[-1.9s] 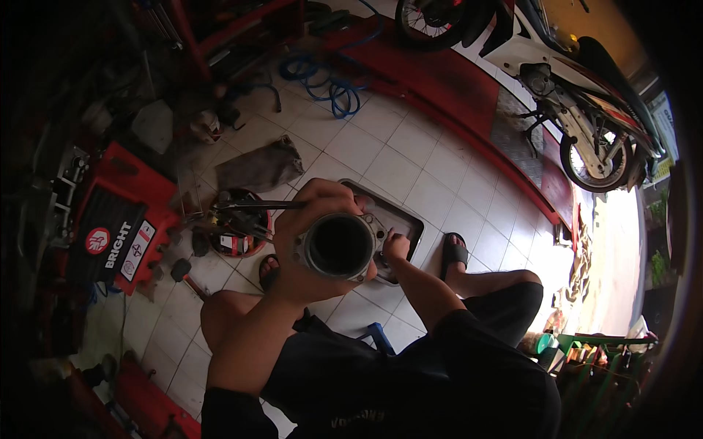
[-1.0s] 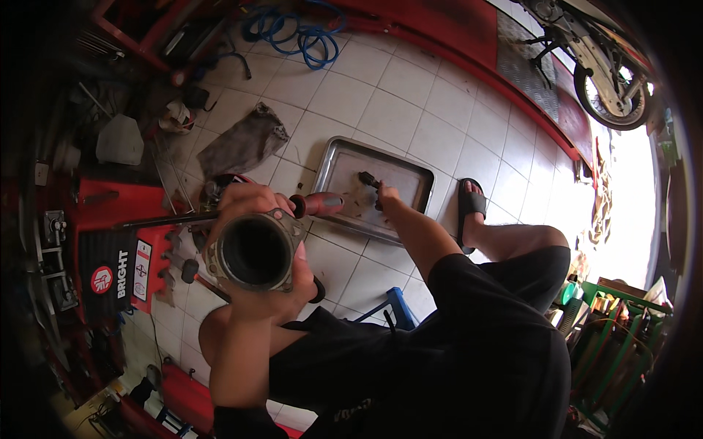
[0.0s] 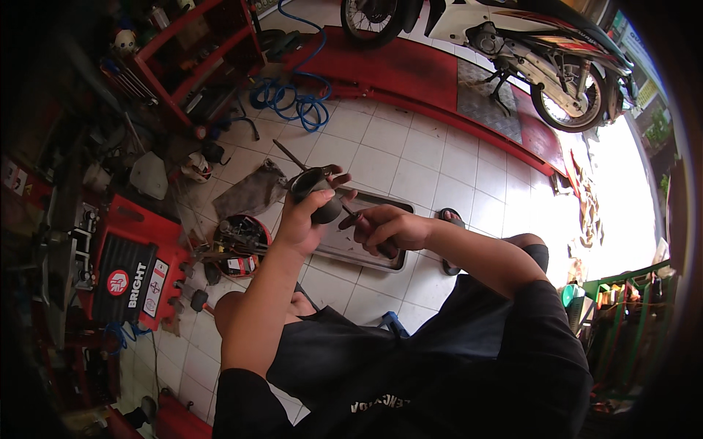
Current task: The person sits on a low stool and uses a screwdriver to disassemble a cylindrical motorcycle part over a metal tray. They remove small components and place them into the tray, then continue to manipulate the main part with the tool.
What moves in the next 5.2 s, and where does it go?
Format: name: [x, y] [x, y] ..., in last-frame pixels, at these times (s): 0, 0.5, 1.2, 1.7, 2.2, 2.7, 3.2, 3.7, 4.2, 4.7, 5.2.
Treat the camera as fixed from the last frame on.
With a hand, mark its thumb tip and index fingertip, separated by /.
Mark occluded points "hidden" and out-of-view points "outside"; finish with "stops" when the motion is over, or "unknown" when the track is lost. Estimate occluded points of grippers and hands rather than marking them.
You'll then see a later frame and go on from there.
cylindrical metal motor housing: [315, 194] [321, 235] [314, 245] [310, 251] stops
red-handled screwdriver: [346, 209] [462, 134] [476, 121] [452, 130] [418, 170] [388, 191] [391, 210] [384, 213] [374, 221] [365, 228] [357, 237]
rectangular metal tray: [360, 232] [360, 232] [360, 232] [360, 232] [365, 229] [351, 238] [338, 249] stops
left hand: [326, 195]/[329, 177] [330, 232]/[328, 231] [333, 231]/[327, 210] [337, 220]/[327, 201] [320, 271]/[318, 254] [320, 287]/[307, 270] [308, 287]/[301, 281] [266, 256]/[257, 243] [307, 272]/[294, 250] [309, 276]/[304, 253] [305, 280]/[301, 257]
right hand: [373, 238]/[347, 227] [453, 133]/[448, 139] [472, 127]/[465, 138] [446, 134]/[437, 140] [418, 184]/[413, 180] [396, 204]/[391, 190] [411, 225]/[411, 223] [400, 220]/[401, 219] [371, 225]/[371, 221] [380, 236]/[380, 228] [378, 242]/[369, 236]

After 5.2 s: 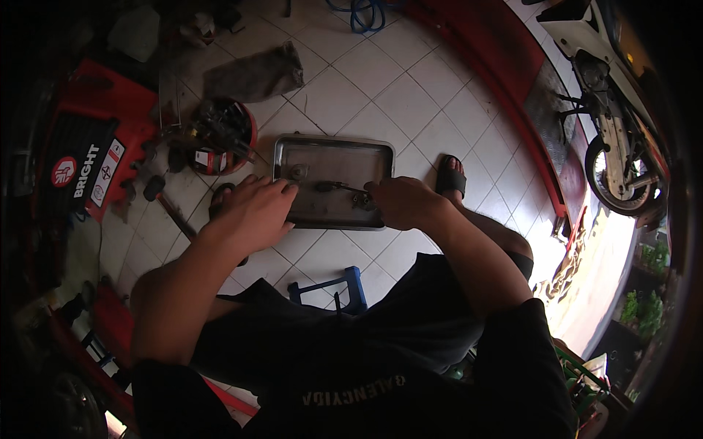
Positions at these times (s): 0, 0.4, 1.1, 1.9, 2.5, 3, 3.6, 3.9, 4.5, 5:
red-handled screwdriver: [365, 190] [352, 207] [353, 211] [356, 208] [362, 221] [361, 224] [357, 212] stops
left hand: [283, 228]/[287, 194] [284, 242]/[288, 209] [289, 250]/[294, 219] [295, 253]/[299, 222] [297, 254]/[300, 227] [295, 258]/[298, 230] [294, 258]/[298, 230] [296, 257]/[300, 229] [297, 258]/[302, 230] [294, 250]/[302, 230]
right hand: [388, 210]/[379, 195] [379, 226]/[368, 209] [369, 227]/[357, 218] [374, 222]/[365, 217] [374, 223]/[376, 224] [366, 226]/[368, 226] [367, 228]/[372, 226] [368, 231]/[368, 226] [365, 233]/[360, 221] [364, 233]/[363, 222]

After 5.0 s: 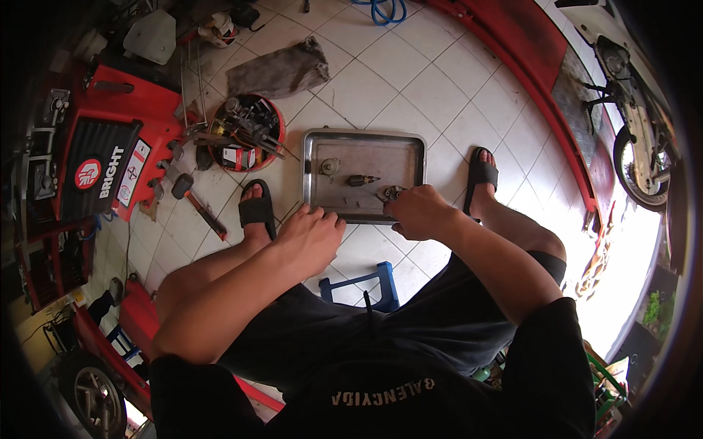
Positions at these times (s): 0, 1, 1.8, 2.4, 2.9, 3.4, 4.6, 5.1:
red-handled screwdriver: [388, 204] [390, 212] [390, 201] [362, 199] [358, 196] [364, 209] [391, 205] [395, 209]
right hand: [397, 227]/[396, 216] [399, 213]/[400, 215] [393, 203]/[397, 201] [377, 208]/[370, 204] [376, 209]/[369, 206] [379, 221]/[374, 214] [396, 206]/[404, 205] [400, 210]/[408, 206]

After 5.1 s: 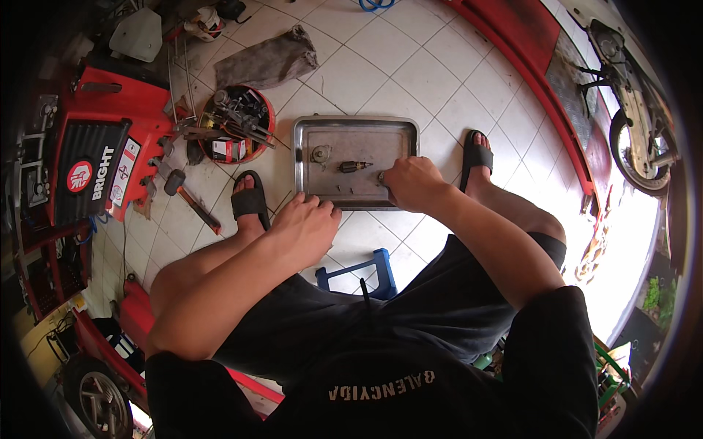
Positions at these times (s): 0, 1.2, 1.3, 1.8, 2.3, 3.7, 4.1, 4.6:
red-handled screwdriver: [389, 193] [384, 189] [384, 189] [383, 191] [390, 186] [384, 184] [377, 192] [375, 190]
right hand: [394, 194]/[401, 189] [391, 191]/[393, 189] [391, 191]/[392, 189] [390, 191]/[387, 190] [393, 187]/[395, 182] [389, 187]/[394, 185] [384, 192]/[384, 192] [377, 191]/[375, 186]

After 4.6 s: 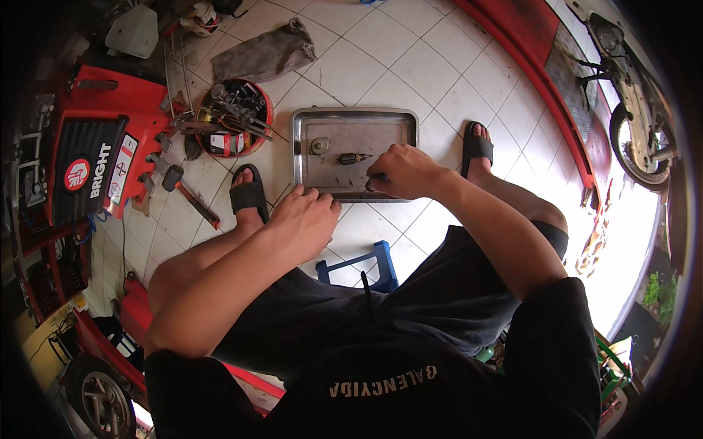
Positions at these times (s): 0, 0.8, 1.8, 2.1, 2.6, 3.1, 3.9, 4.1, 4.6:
red-handled screwdriver: [375, 181] [358, 177] [383, 178] [380, 183] [376, 169] [377, 177] hidden hidden hidden
right hand: [377, 182]/[375, 177] [369, 181]/[366, 181] [389, 179]/[393, 178] [388, 181]/[389, 181] [386, 177]/[390, 175] [384, 180]/[389, 179] [369, 186]/[367, 176] [365, 183]/[361, 172] [358, 183]/[364, 171]

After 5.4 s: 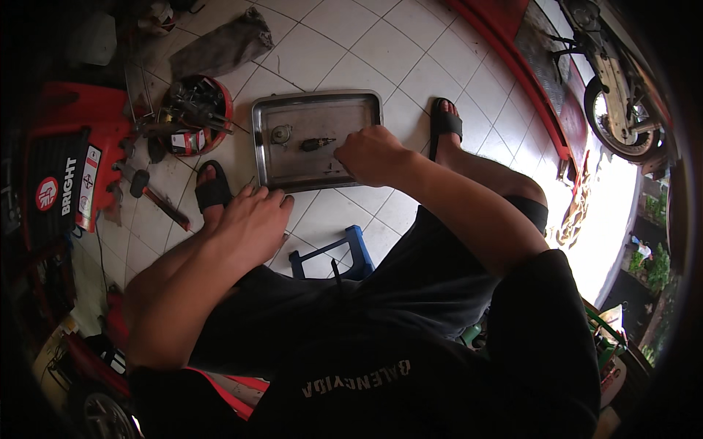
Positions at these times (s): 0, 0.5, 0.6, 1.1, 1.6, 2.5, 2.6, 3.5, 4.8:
red-handled screwdriver: [338, 160] [342, 159] [346, 161] [347, 162] [343, 143] [306, 139] [306, 138] [308, 140] [350, 159]
right hand: [352, 164]/[355, 160] [358, 169]/[356, 165] [357, 171]/[358, 169] [349, 173]/[360, 173] [349, 147]/[361, 146] [321, 148]/[326, 145] [318, 147]/[323, 144] [323, 155]/[320, 145] [365, 164]/[366, 163]

